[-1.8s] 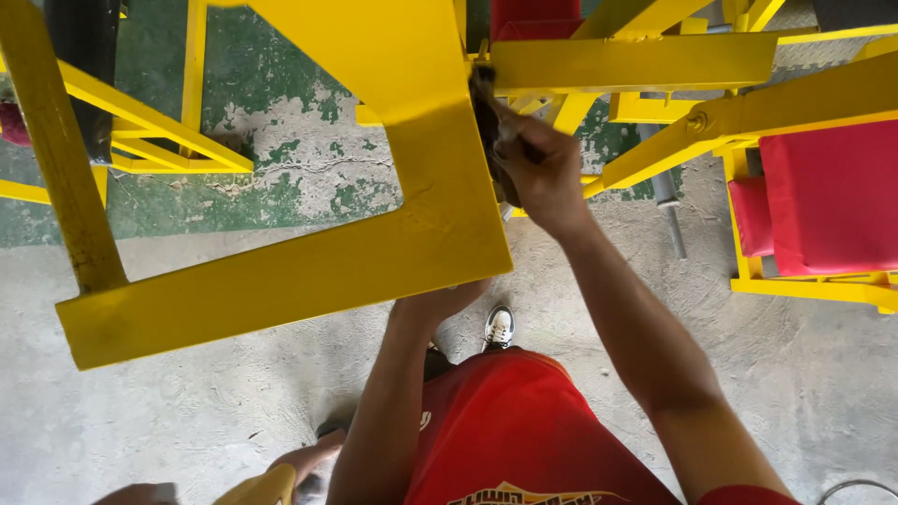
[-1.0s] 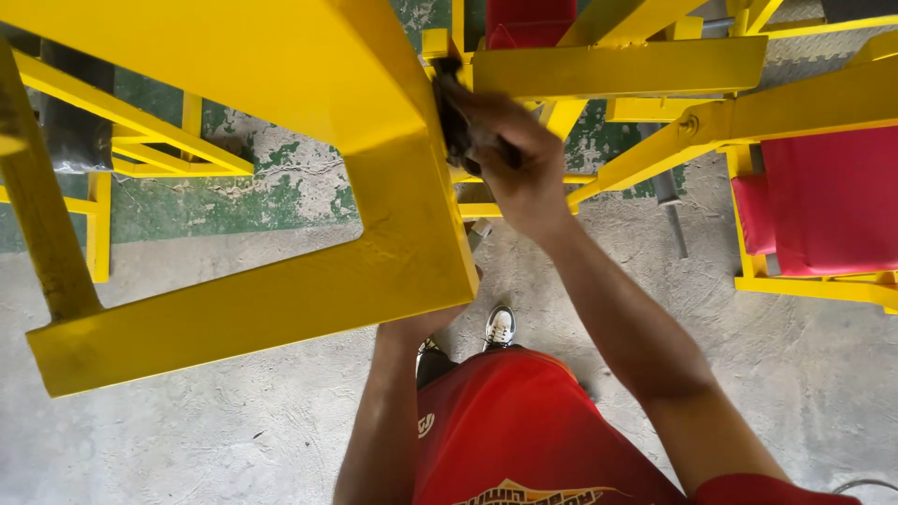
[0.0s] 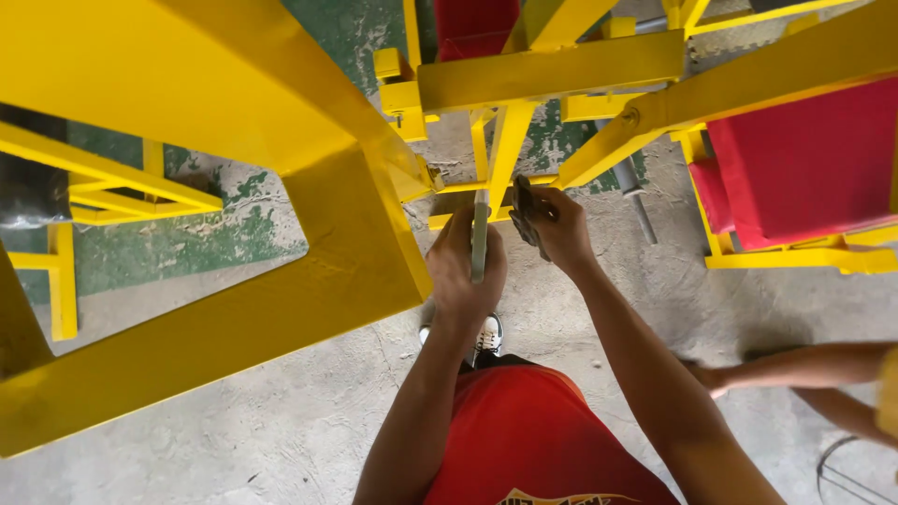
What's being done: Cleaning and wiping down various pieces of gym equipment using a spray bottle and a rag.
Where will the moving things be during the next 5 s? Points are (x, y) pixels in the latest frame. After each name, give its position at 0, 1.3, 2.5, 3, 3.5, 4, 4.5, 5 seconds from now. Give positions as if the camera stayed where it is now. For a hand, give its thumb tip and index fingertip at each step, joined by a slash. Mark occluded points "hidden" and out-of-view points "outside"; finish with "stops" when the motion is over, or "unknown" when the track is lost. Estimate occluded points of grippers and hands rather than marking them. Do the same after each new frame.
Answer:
dark cleaning rag: (526, 213) (625, 51) (569, 68) (620, 106) (671, 197) (733, 195) (713, 103) (677, 124)
pale green spray bottle: (480, 245) (546, 215) (519, 233) (567, 229) (693, 265) (663, 341) (742, 335) (768, 264)
left hand: (483, 227)/(484, 214) (555, 200)/(550, 169) (523, 214)/(525, 187) (575, 216)/(571, 192) (699, 250)/(712, 224) (670, 329)/(681, 289) (742, 322)/(773, 258) (773, 260)/(781, 202)
right hand: (526, 206)/(527, 191) (622, 75)/(626, 46) (576, 94)/(554, 70) (636, 139)/(619, 110) (678, 211)/(671, 192) (746, 209)/(752, 193) (710, 116)/(705, 108) (689, 141)/(689, 123)

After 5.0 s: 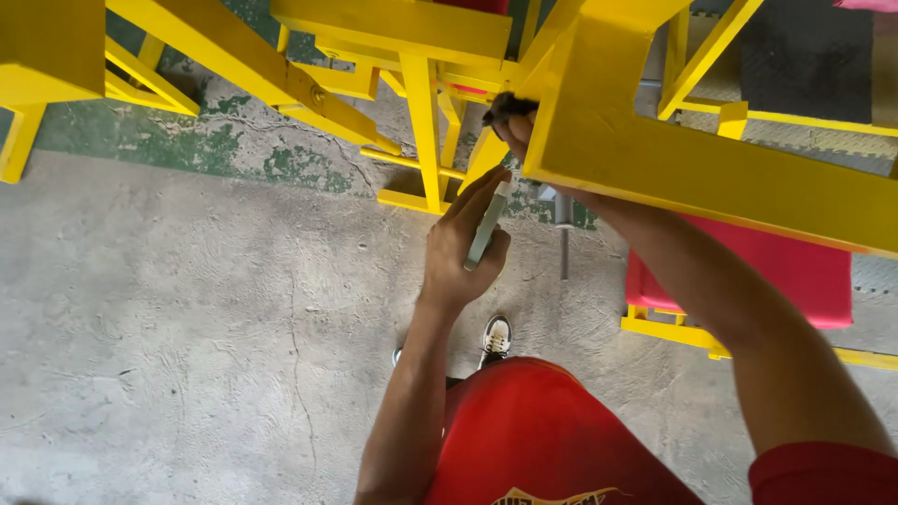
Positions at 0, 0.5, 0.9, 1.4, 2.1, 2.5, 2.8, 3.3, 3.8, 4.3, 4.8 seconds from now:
dark cleaning rag: (507, 111) (491, 111) (511, 149) (557, 239) (626, 284) (672, 351) (725, 350) (785, 296) (755, 288) (763, 282) (756, 255)
pale green spray bottle: (484, 231) (460, 248) (458, 253) (561, 292) (587, 361) (644, 419) (684, 405) (720, 347) (727, 308) (749, 283) (717, 303)
left hand: (493, 231)/(503, 174) (465, 244)/(476, 197) (465, 250)/(477, 201) (573, 272)/(591, 233) (592, 348)/(604, 327) (650, 406)/(660, 384) (694, 397)/(697, 371) (722, 328)/(715, 316) (729, 298)/(722, 285) (750, 283)/(746, 269) (719, 305)/(713, 278)
right hand: (515, 131)/(518, 115) (493, 136)/(486, 119) (526, 183)/(509, 161) (568, 245)/(563, 230) (638, 285)/(637, 273) (685, 358)/(682, 347) (736, 354)/(732, 342) (793, 293)/(786, 290) (761, 285)/(754, 284) (770, 280)/(763, 278) (759, 263)/(755, 259)

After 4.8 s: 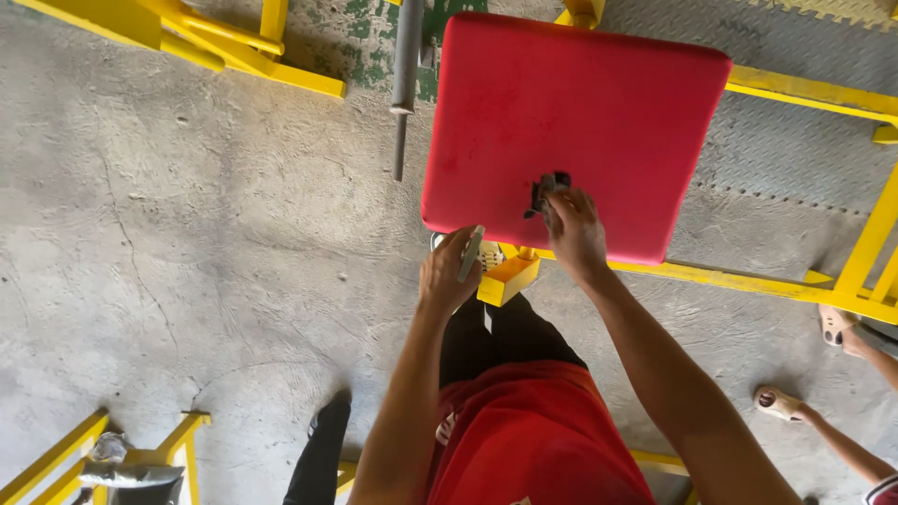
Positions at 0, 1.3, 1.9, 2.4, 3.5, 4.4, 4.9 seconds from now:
dark cleaning rag: (549, 192) (502, 52) (513, 55) (534, 56) (479, 44) (464, 148) (485, 201)
pale green spray bottle: (469, 258) (474, 223) (478, 231) (479, 234) (457, 247) (445, 256) (453, 264)
left hand: (471, 260)/(473, 225) (481, 229)/(467, 195) (480, 235)/(449, 196) (476, 236)/(441, 196) (458, 232)/(417, 194) (442, 248)/(410, 188) (460, 243)/(418, 183)
right hand: (549, 204)/(546, 197) (504, 83)/(492, 57) (516, 77)/(507, 57) (542, 81)/(531, 56) (474, 52)/(470, 41) (458, 189)/(435, 172) (487, 240)/(467, 233)

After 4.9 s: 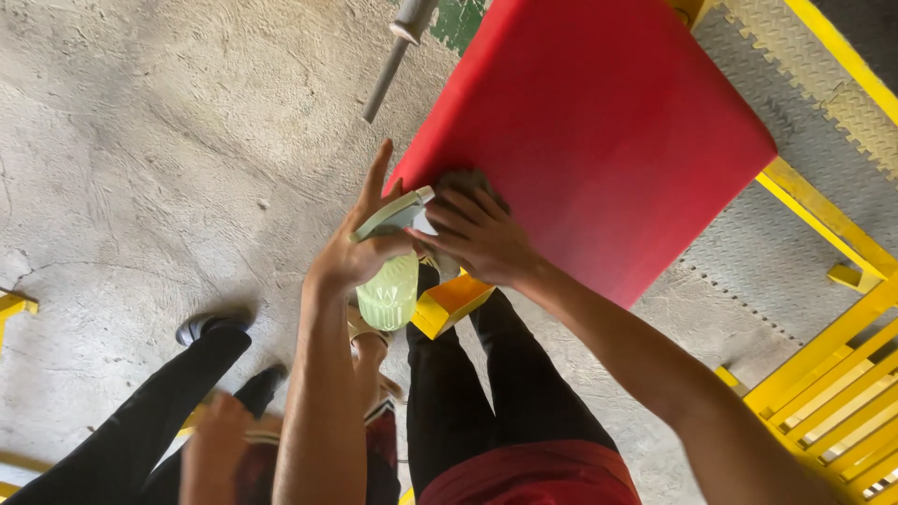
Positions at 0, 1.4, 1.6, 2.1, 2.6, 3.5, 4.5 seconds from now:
dark cleaning rag: (463, 199) (596, 225) (721, 94) (582, 283) (727, 164) (702, 230) (565, 231)
pale green spray bottle: (389, 272) (539, 277) (537, 275) (553, 275) (548, 275) (547, 276) (655, 332)
large red pivoting pad: (582, 140) (582, 140) (582, 140) (582, 140) (582, 140) (582, 140) (616, 185)
left hand: (410, 247)/(382, 140) (565, 252)/(556, 180) (556, 250)/(549, 181) (576, 245)/(552, 178) (572, 243)/(548, 178) (573, 241)/(549, 176) (656, 325)/(651, 258)
right hand: (446, 248)/(424, 230) (564, 242)/(565, 217) (710, 100)/(728, 67) (563, 298)/(559, 281) (703, 178)/(726, 147) (695, 237)/(719, 214) (561, 233)/(566, 212)

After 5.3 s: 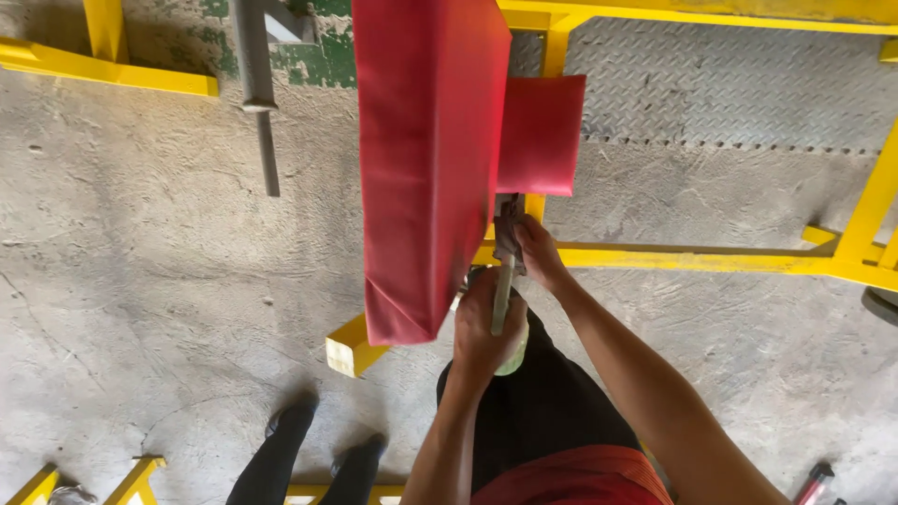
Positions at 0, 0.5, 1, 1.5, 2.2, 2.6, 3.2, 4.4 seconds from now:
dark cleaning rag: (509, 231) (552, 289) (597, 273) (624, 221) (549, 145) (523, 89) (519, 83) (573, 182)
pale green spray bottle: (507, 323) (528, 354) (557, 298) (589, 267) (566, 239) (559, 234) (557, 228) (586, 227)
left hand: (510, 299)/(511, 278) (536, 319)/(534, 311) (554, 255)/(549, 251) (595, 232)/(586, 227) (566, 208)/(555, 199) (553, 202)/(547, 196) (546, 200)/(539, 193) (581, 197)/(579, 192)
right hand: (516, 226)/(509, 221) (558, 283)/(548, 281) (606, 266)/(595, 260) (632, 215)/(622, 214) (538, 168)/(530, 149) (491, 115)/(482, 101) (490, 106)/(484, 94) (572, 195)/(575, 173)

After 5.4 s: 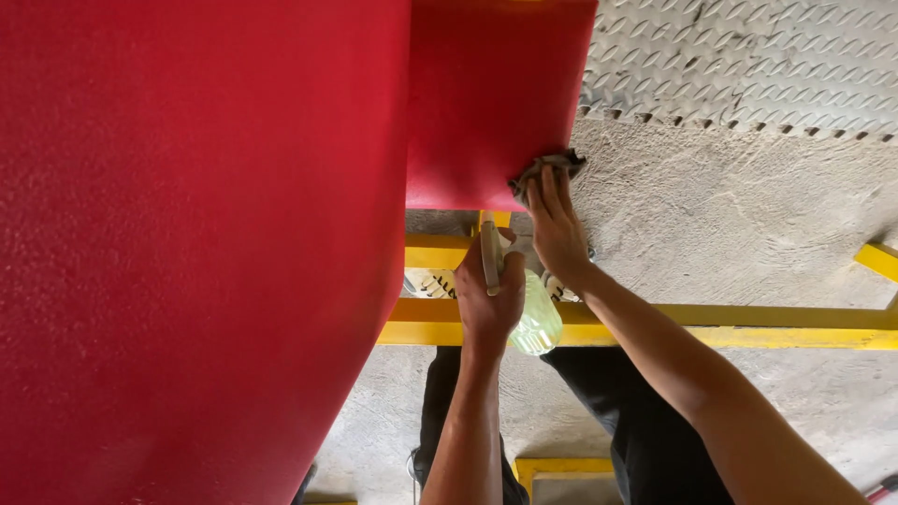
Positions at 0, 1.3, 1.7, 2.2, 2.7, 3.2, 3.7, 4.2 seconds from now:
dark cleaning rag: (546, 174) (438, 110) (485, 112) outside (544, 173) (621, 286) (560, 330) (519, 313)
pale green spray bottle: (525, 300) (507, 300) (512, 299) (529, 306) (530, 363) (532, 445) (489, 465) (429, 492)
left hand: (508, 256)/(511, 238) (480, 256)/(467, 230) (481, 256)/(478, 234) (501, 264)/(491, 239) (505, 338)/(494, 304) (503, 413)/(497, 391) (481, 422)/(484, 407) (427, 457)/(424, 418)
right hand: (546, 202)/(537, 177) (437, 143)/(406, 139) (476, 155)/(459, 130) outside (553, 219)/(540, 170) (636, 294)/(612, 270) (566, 355)/(557, 328) (504, 340)/(489, 312)

